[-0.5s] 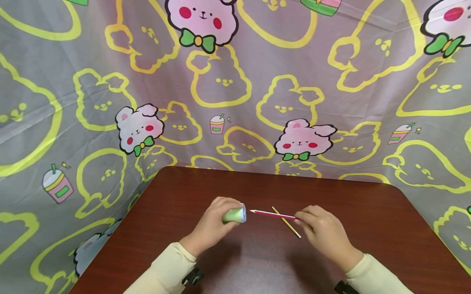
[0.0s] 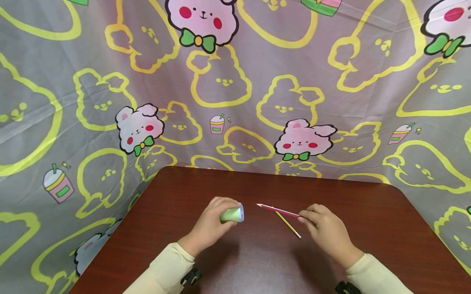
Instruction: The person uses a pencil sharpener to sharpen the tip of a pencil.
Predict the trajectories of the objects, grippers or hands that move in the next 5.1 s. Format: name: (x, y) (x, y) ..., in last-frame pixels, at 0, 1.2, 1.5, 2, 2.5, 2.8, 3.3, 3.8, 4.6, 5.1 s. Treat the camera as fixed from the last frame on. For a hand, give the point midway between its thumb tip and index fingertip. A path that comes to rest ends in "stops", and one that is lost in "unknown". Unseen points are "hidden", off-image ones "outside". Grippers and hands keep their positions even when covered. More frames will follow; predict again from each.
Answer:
red pencil: (283, 212) (294, 207) (297, 207) (299, 209) (301, 211) (301, 213) (300, 216) stops
right hand: (299, 219) (307, 217) (308, 218) (310, 220) (311, 222) (312, 225) (311, 226) stops

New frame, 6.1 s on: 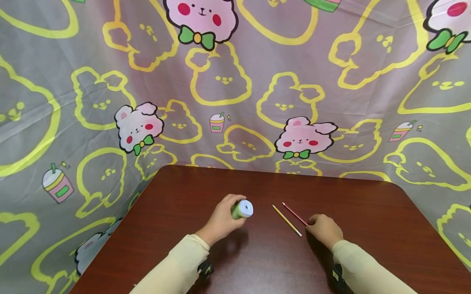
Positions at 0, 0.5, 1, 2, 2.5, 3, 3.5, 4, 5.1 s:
green pencil sharpener with pale blue top: (243, 210) (247, 206) (249, 204) (258, 205) (258, 208) (258, 210) stops
left hand: (246, 209) (250, 206) (251, 206) (258, 206) (259, 209) (259, 211) stops

